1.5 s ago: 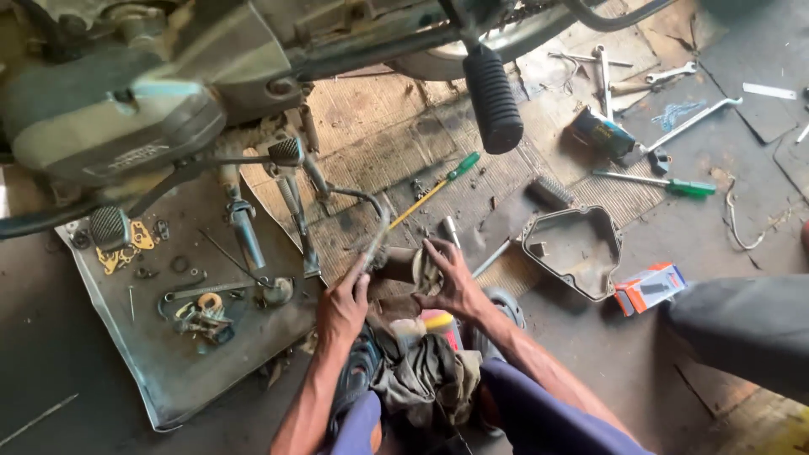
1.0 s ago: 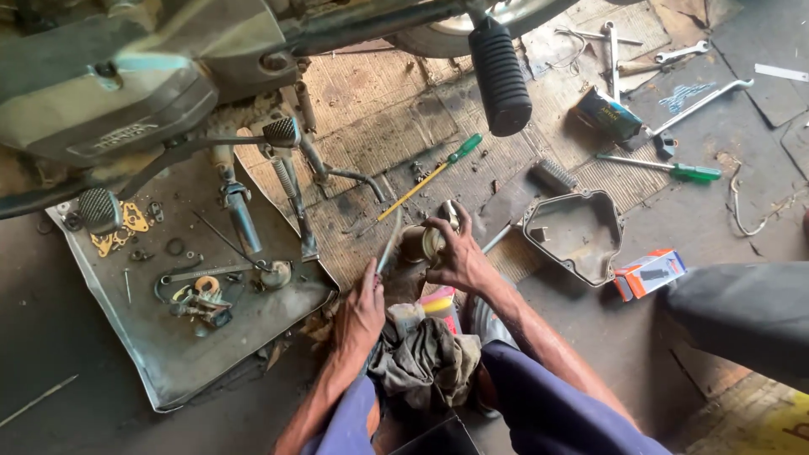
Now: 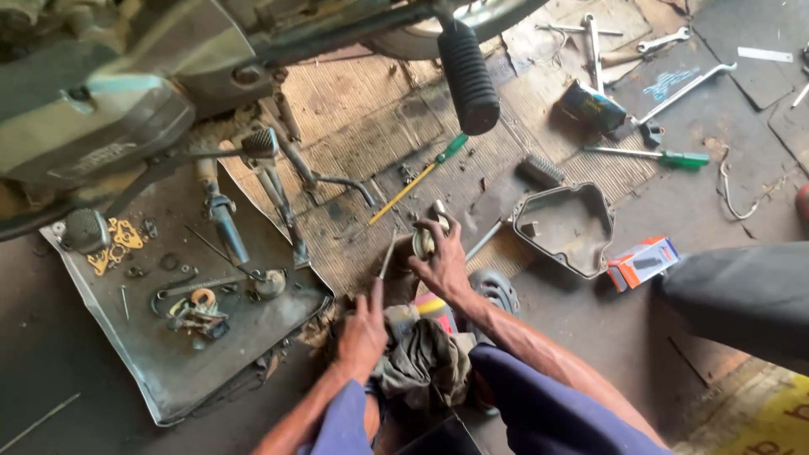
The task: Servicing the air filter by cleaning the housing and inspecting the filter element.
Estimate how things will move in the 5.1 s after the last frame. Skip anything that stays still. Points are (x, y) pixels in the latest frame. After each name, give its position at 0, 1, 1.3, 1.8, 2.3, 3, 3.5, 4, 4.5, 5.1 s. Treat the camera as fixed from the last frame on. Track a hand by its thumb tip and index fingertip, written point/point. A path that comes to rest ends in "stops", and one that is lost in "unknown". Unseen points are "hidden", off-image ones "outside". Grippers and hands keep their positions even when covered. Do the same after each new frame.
wire brush with red handle: (382, 274) (392, 248) (388, 265) (393, 252) (398, 250) (399, 256) (360, 277) (374, 251) (372, 256) (396, 248)
left hand: (369, 315)/(370, 274) (381, 283)/(385, 248) (373, 302)/(380, 263) (376, 285)/(385, 250) (380, 284)/(388, 251) (384, 294)/(391, 258) (351, 319)/(352, 285) (371, 280)/(364, 254) (372, 290)/(364, 261) (385, 285)/(386, 250)
right hand: (414, 259)/(419, 220) (416, 258)/(426, 220) (420, 251)/(433, 216) (418, 259)/(425, 220) (427, 278)/(417, 240) (429, 286)/(415, 254) (431, 278)/(425, 242) (438, 259)/(414, 227) (417, 269)/(421, 225) (416, 269)/(415, 237)

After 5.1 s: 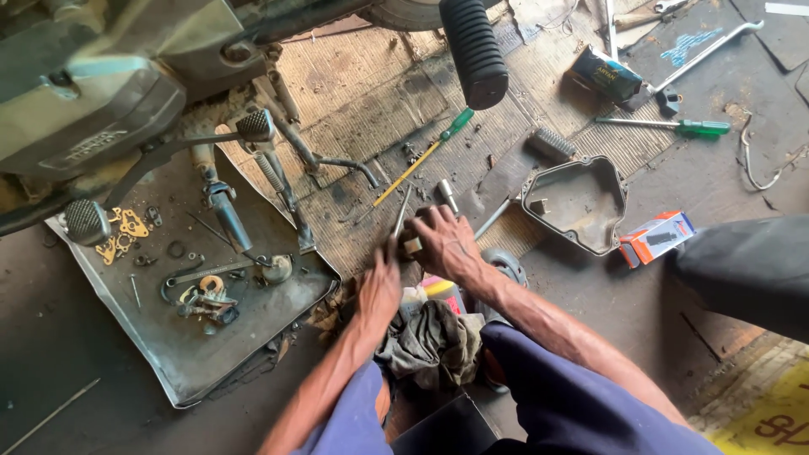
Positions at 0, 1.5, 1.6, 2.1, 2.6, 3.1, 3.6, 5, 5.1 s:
wire brush with red handle: (396, 231) (384, 256) (388, 235) (391, 231) (349, 229) (394, 245) (385, 268) (381, 260) (380, 262)
left hand: (386, 269)/(385, 234) (377, 283)/(375, 258) (383, 254)/(383, 237) (388, 256)/(388, 229) (353, 260)/(340, 239) (382, 272)/(384, 246) (370, 307)/(376, 273) (377, 297)/(373, 269) (381, 297)/(374, 270)
right hand: (416, 252)/(413, 219) (425, 250)/(417, 215) (420, 258)/(413, 226) (421, 252)/(414, 218) (421, 255)/(415, 224) (422, 266)/(409, 241) (425, 262)/(411, 237) (405, 261)/(426, 193) (406, 258)/(431, 195)

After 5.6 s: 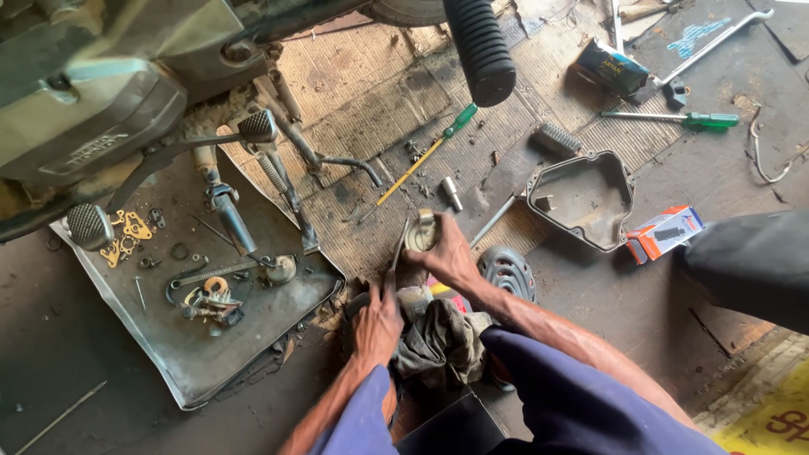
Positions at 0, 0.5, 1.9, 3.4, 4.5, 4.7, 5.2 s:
wire brush with red handle: (394, 263) (390, 271) (391, 252) (362, 241) (390, 250) (397, 233) (394, 228)
left hand: (384, 307)/(385, 271) (380, 305)/(384, 269) (383, 301)/(384, 256) (362, 269)/(354, 248) (379, 297)/(385, 257) (387, 261)/(383, 242) (385, 270)/(388, 234)
right hand: (408, 253)/(432, 219) (419, 237)/(441, 210) (416, 230)/(443, 213) (416, 259)/(416, 206) (421, 252)/(415, 213) (416, 256)/(411, 222) (414, 247)/(418, 210)

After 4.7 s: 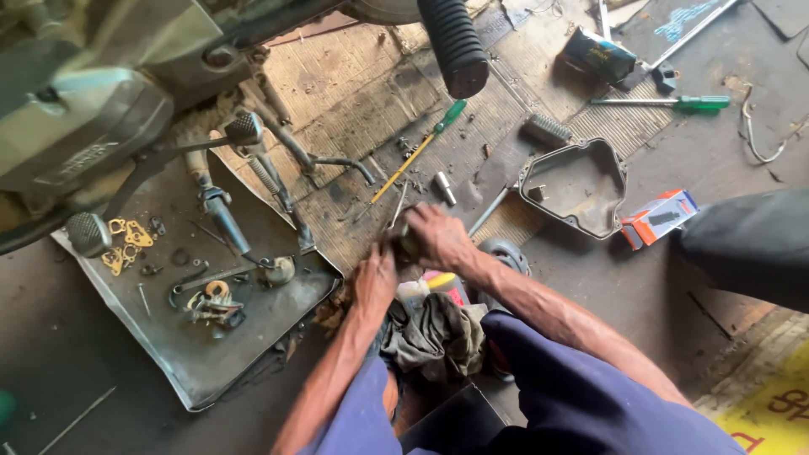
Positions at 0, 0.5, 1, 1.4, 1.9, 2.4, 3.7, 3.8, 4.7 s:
wire brush with red handle: (392, 227) (387, 222) (348, 231) (392, 216) (386, 240) (385, 238) (335, 245) (328, 244) (249, 275)
cylindrical air filter element: (407, 241) (408, 231) (406, 230) (411, 229) (404, 240) (404, 240) (422, 218) (432, 194) (437, 187)
left hand: (383, 256)/(379, 238) (381, 266)/(381, 229) (355, 266)/(343, 240) (380, 247)/(384, 215) (375, 277)/(381, 241) (376, 276)/(379, 237) (340, 280)/(326, 255) (337, 279)/(322, 256) (303, 258)/(263, 248)
right hand: (411, 249)/(403, 215) (408, 240)/(409, 204) (409, 234)/(422, 197) (410, 239)/(416, 203) (405, 238)/(408, 207) (420, 254)/(399, 230) (437, 240)/(438, 188) (445, 221)/(444, 182) (452, 209)/(447, 172)

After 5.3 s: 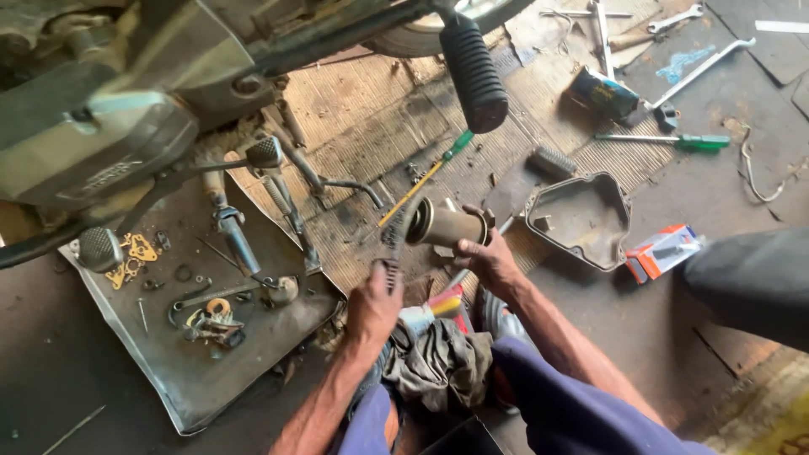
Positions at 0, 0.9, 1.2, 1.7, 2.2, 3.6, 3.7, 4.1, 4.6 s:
wire brush with red handle: (393, 246) (373, 252) (395, 250) (376, 257) (365, 245) (397, 256) (366, 253) (403, 267) (394, 263)
cylindrical air filter element: (447, 226) (444, 222) (446, 230) (451, 229) (450, 223) (452, 233) (464, 222) (784, 140) outside
left hand: (385, 264)/(377, 272) (386, 270)/(376, 270) (387, 273)/(382, 280) (385, 263)/(375, 267) (386, 261)/(377, 258) (395, 277)/(383, 276) (390, 273)/(379, 273) (412, 293)/(401, 293) (406, 291)/(395, 286)
right hand: (462, 241)/(463, 205) (468, 236)/(465, 200) (467, 239)/(464, 204) (470, 234)/(468, 203) (471, 233)/(467, 205) (473, 227)/(468, 211) (494, 220)/(484, 207) (807, 190)/(743, 131) outside

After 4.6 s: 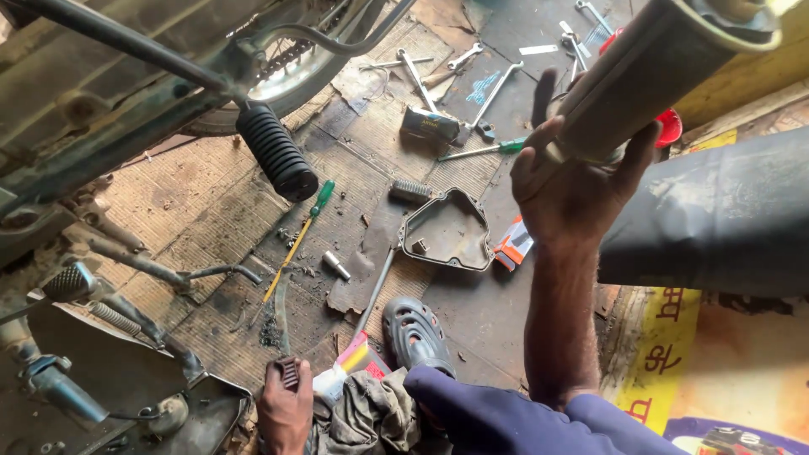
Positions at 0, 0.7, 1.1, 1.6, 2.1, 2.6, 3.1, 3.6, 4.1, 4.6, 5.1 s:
wire brush with red handle: (283, 341) (266, 319) (222, 343) (271, 322) (288, 326) (209, 348) (198, 364) (235, 350) (302, 336) (257, 347) (296, 350)
cylindrical air filter element: (645, 78) (352, 277) (340, 323) (335, 321) (342, 328) (283, 346) (272, 352) (298, 347) (339, 343) (324, 315) (322, 310)
left hand: (304, 364)/(293, 364) (299, 359)/(297, 336) (284, 366)/(287, 325) (310, 361)/(309, 349) (321, 359)/(315, 362) (267, 362)/(263, 358) (256, 368)/(254, 367) (285, 362)/(282, 363) (329, 360)/(324, 356) (286, 382)/(293, 369) (301, 383)/(293, 369)
right hand: (665, 132)/(590, 97) (379, 299)/(380, 253) (370, 339)/(345, 269) (363, 302)/(348, 277) (366, 299)/(345, 288) (376, 265)/(345, 271) (354, 325)/(320, 314) (337, 338)/(314, 310) (339, 370)/(321, 324) (338, 334)/(323, 290) (333, 326)/(318, 274)

